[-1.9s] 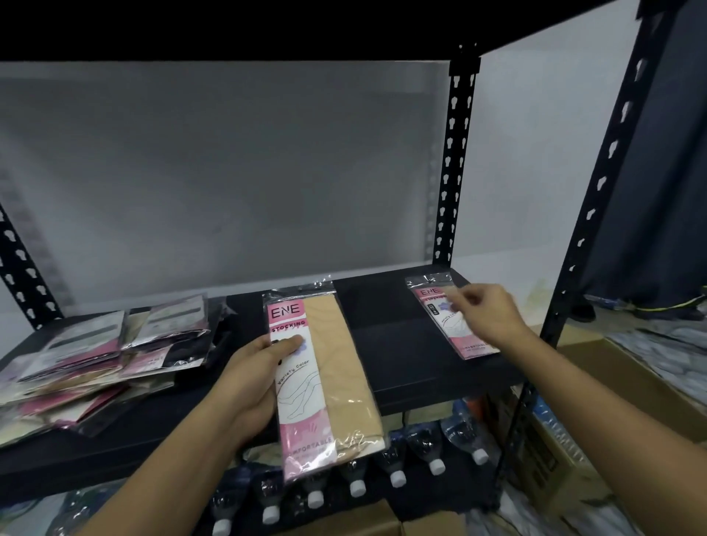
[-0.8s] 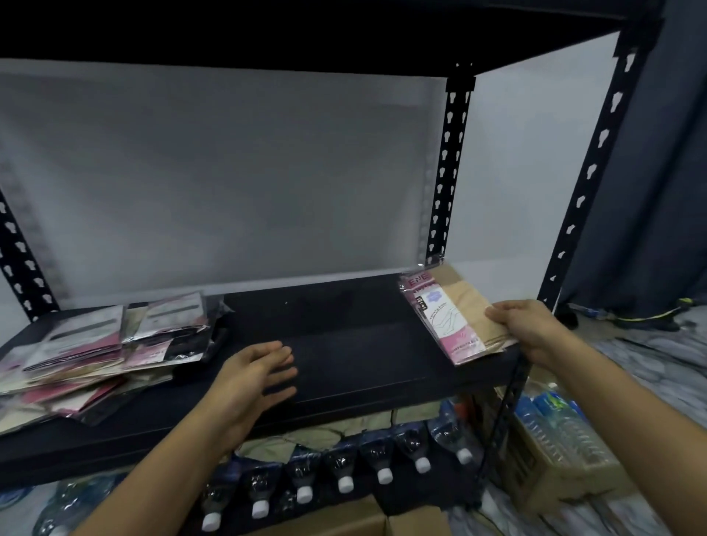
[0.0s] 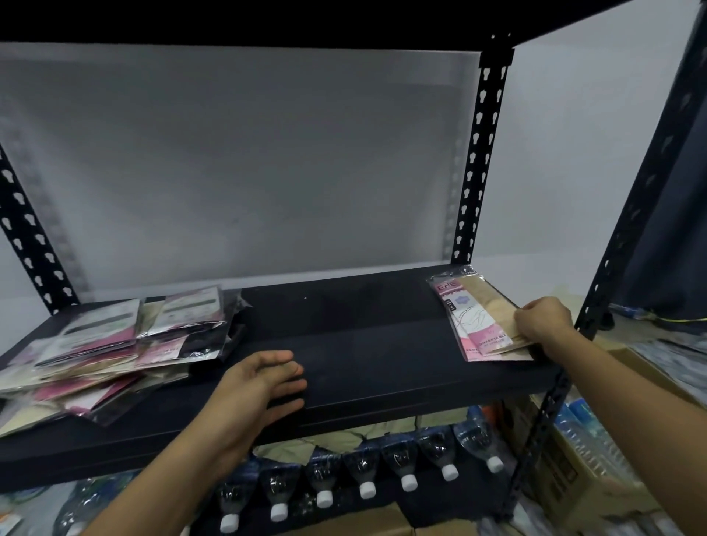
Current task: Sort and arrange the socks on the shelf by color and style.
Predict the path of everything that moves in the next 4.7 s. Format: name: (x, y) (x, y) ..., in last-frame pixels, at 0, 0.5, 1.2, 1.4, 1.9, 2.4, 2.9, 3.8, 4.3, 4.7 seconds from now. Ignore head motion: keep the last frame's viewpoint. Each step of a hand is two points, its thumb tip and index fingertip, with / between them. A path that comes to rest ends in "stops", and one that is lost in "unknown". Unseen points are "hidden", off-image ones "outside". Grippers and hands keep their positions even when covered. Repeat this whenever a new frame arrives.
black stockings pack with pink label: (94, 329) (94, 329) (94, 329) (94, 329) (89, 324) (58, 329) (18, 330) (207, 448) (213, 452) (203, 450)
black stockings pack with pink label: (186, 312) (186, 312) (186, 312) (186, 312) (176, 312) (159, 305) (165, 251) (293, 450) (287, 355) (324, 291)
left hand: (295, 367)/(295, 359) (264, 362)/(263, 354) (121, 351)/(109, 335) (94, 348)/(86, 330) (98, 369)/(86, 328) (25, 329)/(33, 315) outside (172, 324)/(197, 356) (171, 326)/(193, 363) (140, 338)/(175, 360)
right hand: (526, 318)/(521, 321) (522, 333)/(529, 333) (227, 321)/(235, 326) (179, 332)/(191, 333) (181, 336)/(201, 310) (167, 304)/(183, 298) (209, 199)/(222, 217) (313, 270)/(320, 280) (358, 270)/(352, 276) (414, 310)/(413, 317)

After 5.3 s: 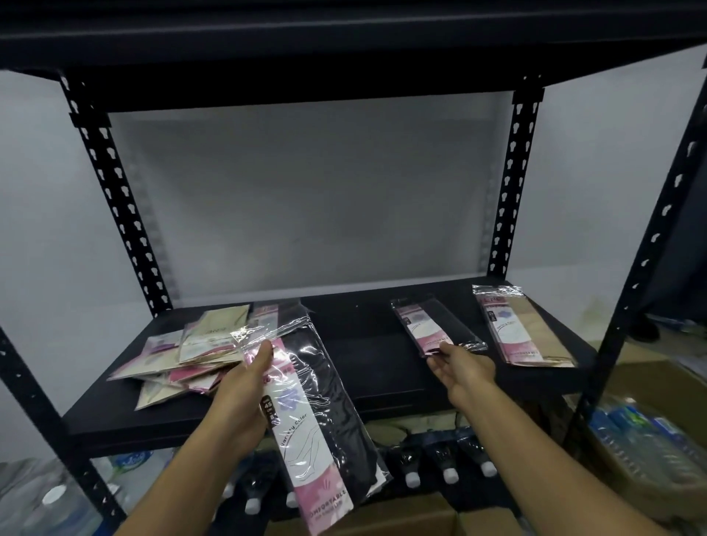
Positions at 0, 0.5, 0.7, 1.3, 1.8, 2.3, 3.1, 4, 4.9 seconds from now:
black stockings pack with pink label: (313, 418) (342, 408) (358, 396) (370, 389) (401, 367) (440, 334) (452, 333) stops
black stockings pack with pink label: (437, 326) (441, 336) (448, 340) (448, 340) (448, 340) hidden hidden hidden hidden
black stockings pack with pink label: (276, 316) (276, 316) (276, 316) (276, 316) (276, 316) (276, 316) (276, 316) (283, 333) (328, 351)
left hand: (273, 344)/(290, 358) (300, 333)/(313, 343) (317, 323)/(329, 332) (330, 315)/(342, 321) (344, 344)/(345, 343) (341, 369)/(337, 358) (256, 362)/(252, 338) (195, 376)/(187, 352) (186, 404)/(192, 368)
right hand: (436, 348)/(437, 351) (453, 363)/(455, 369) (462, 377)/(457, 371) (404, 401)/(405, 401) (433, 384)/(433, 374) (459, 337)/(463, 339) (378, 335)/(378, 342) (291, 345)/(299, 347) (353, 369)/(350, 367)

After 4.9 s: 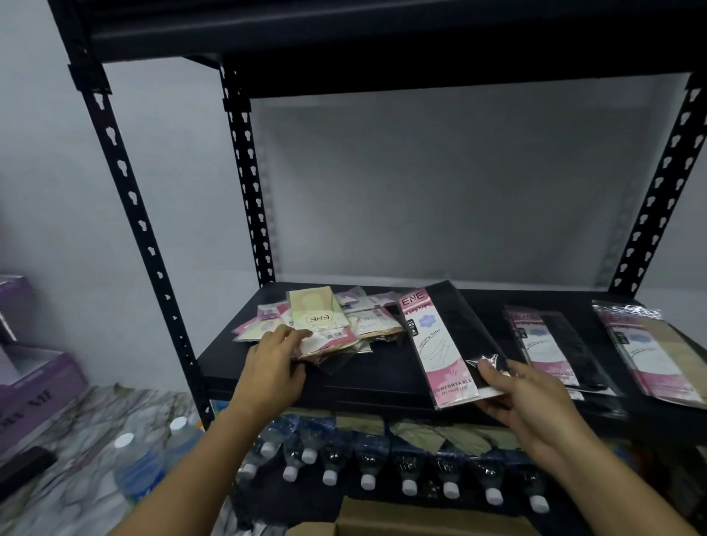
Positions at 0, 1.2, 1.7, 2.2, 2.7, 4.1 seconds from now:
black stockings pack with pink label: (451, 344) (478, 341) (543, 342) (590, 347) (565, 346) (560, 345)
yellow pack of beige liner socks: (318, 317) (324, 298) (408, 344) (454, 342) (451, 351) (476, 381)
left hand: (301, 369)/(307, 338) (322, 344)/(305, 328) (414, 402)/(394, 387) (461, 392)/(440, 375) (457, 394)/(439, 382) (402, 324)/(393, 317)
right hand: (476, 367)/(472, 364) (512, 378)/(506, 368) (577, 401)/(571, 389) (621, 376)/(621, 375) (596, 361)/(606, 374) (490, 360)/(491, 361)

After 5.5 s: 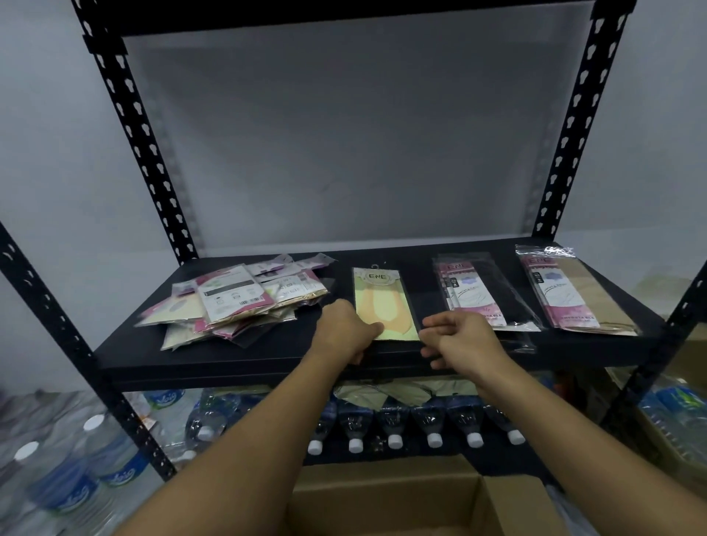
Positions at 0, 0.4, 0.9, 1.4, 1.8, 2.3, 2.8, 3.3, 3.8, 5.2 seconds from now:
beige stockings pack with pink label: (232, 293) (232, 293) (232, 293) (226, 303) (218, 317) (232, 293) (333, 321) (406, 299) (398, 292) (404, 290)
yellow pack of grey liner socks: (175, 311) (175, 311) (175, 311) (175, 311) (175, 311) (175, 311) (175, 311) (213, 304) (236, 313) (268, 311)
left hand: (381, 325)/(359, 330) (368, 324)/(351, 319) (197, 291)/(188, 297) (213, 317)/(199, 309) (159, 356)/(194, 320) (197, 295)/(191, 282) (280, 271)/(276, 260) (229, 324)/(232, 301) (221, 334)/(225, 305) (236, 303)/(244, 304)
right hand: (422, 335)/(422, 324) (425, 335)/(424, 324) (372, 322)/(369, 316) (334, 319)/(330, 316) (317, 317)/(309, 314) (287, 343)/(289, 296) (353, 347)/(361, 327) (413, 330)/(429, 309) (407, 324)/(423, 300) (425, 310)/(428, 298)

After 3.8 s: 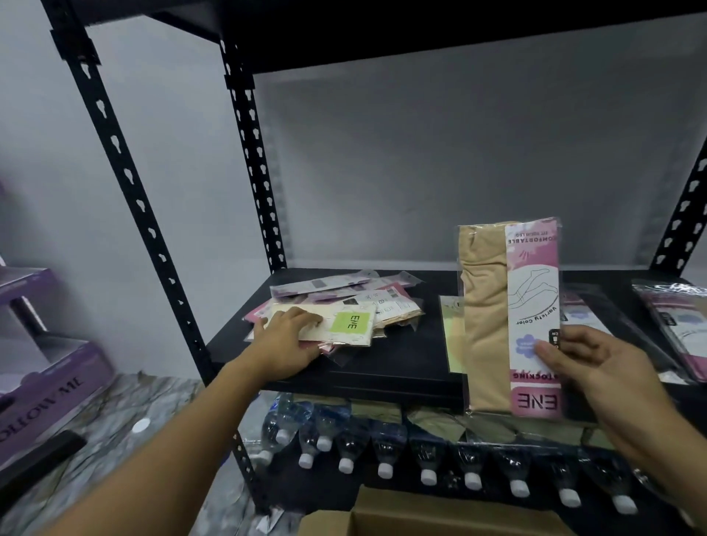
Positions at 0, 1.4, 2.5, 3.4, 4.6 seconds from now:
beige stockings pack with pink label: (510, 320) (520, 319) (591, 347) (694, 305) (695, 313)
yellow pack of grey liner socks: (326, 324) (373, 327) (443, 358) (559, 383) (519, 355)
left hand: (318, 343)/(321, 316) (351, 317)/(355, 318) (409, 346)/(415, 352) (480, 362)/(485, 362) (449, 336)/(444, 338)
right hand: (538, 358)/(539, 332) (554, 345)/(556, 332) (635, 368)/(639, 355) outside (697, 350)/outside

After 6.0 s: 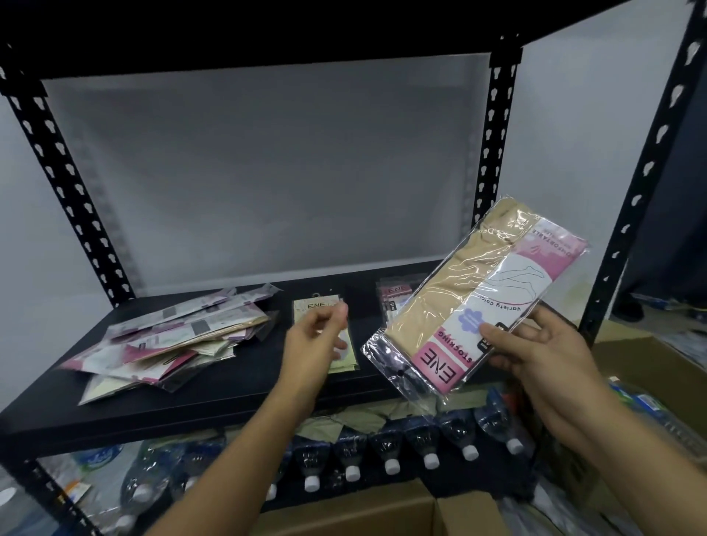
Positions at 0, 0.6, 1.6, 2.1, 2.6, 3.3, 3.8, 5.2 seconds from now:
beige stockings pack with pink label: (477, 301) (477, 310) (451, 386) (526, 278) (497, 290) (469, 301) stops
beige stockings pack with pink label: (199, 329) (199, 329) (199, 329) (199, 329) (199, 329) (199, 329) (203, 326) (256, 348)
left hand: (347, 307)/(350, 318) (399, 358)/(389, 333) (397, 326)/(401, 270) (340, 356)/(335, 328) (285, 382)/(287, 352) (224, 356)/(225, 340) (186, 348)/(172, 315) (177, 289)/(184, 262)
right hand: (481, 331)/(488, 302) (476, 363)/(469, 325) (451, 399)/(447, 378) (525, 290)/(532, 275) (500, 281)/(521, 275) (481, 284)/(495, 283) (349, 312)/(352, 302) (261, 350)/(266, 356)

